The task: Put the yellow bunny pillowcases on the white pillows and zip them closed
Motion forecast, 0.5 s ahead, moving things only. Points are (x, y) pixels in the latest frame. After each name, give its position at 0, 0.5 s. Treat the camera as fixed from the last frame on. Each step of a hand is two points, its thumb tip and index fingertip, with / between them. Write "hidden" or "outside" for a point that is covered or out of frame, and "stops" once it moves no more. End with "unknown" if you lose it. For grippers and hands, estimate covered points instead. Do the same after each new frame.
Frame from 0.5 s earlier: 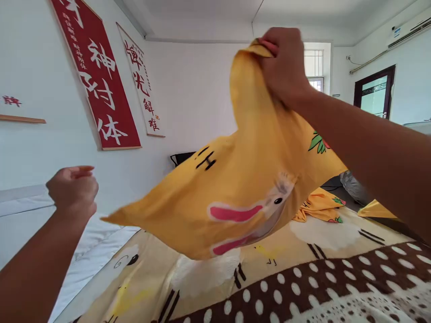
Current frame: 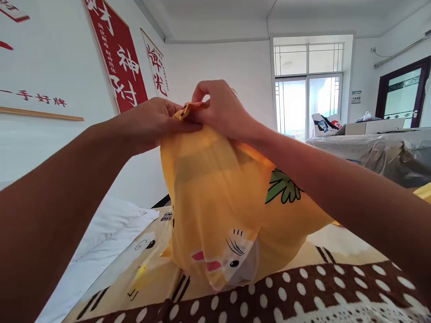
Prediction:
yellow bunny pillowcase: (229, 206) (214, 196)
white pillow: (239, 256) (211, 247)
right hand: (186, 94)/(199, 112) (317, 188)/(293, 179)

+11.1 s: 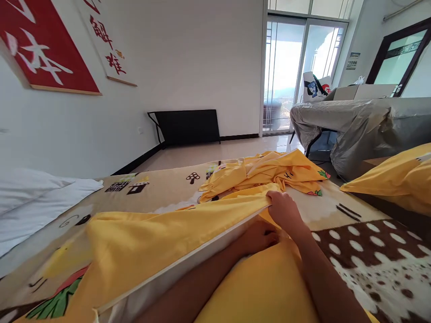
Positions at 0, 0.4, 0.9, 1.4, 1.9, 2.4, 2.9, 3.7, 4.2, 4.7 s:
yellow bunny pillowcase: (192, 247) (194, 244) (193, 242) (190, 240) (191, 240) (192, 240) (194, 237) (191, 236) stops
white pillow: (195, 265) (201, 262) (196, 264) (197, 262) (196, 262) (199, 260) (204, 258) (252, 247) (257, 244) (261, 241)
left hand: (280, 234)/(275, 243) (277, 231)/(277, 234) (271, 221)/(277, 212) (272, 230)/(274, 207) (269, 225)/(273, 208) (266, 214)/(270, 210) (271, 225)/(274, 228) (263, 210)/(268, 203) (263, 210)/(267, 201) (266, 212)/(265, 202)
right hand: (275, 205)/(267, 203) (275, 202)/(264, 192) (273, 212)/(266, 200) (277, 201)/(268, 195) (274, 205)/(260, 191) (278, 198)/(270, 193) (275, 200)/(265, 194) (273, 201)/(259, 190) (271, 203)/(260, 198) (271, 206)/(262, 202)

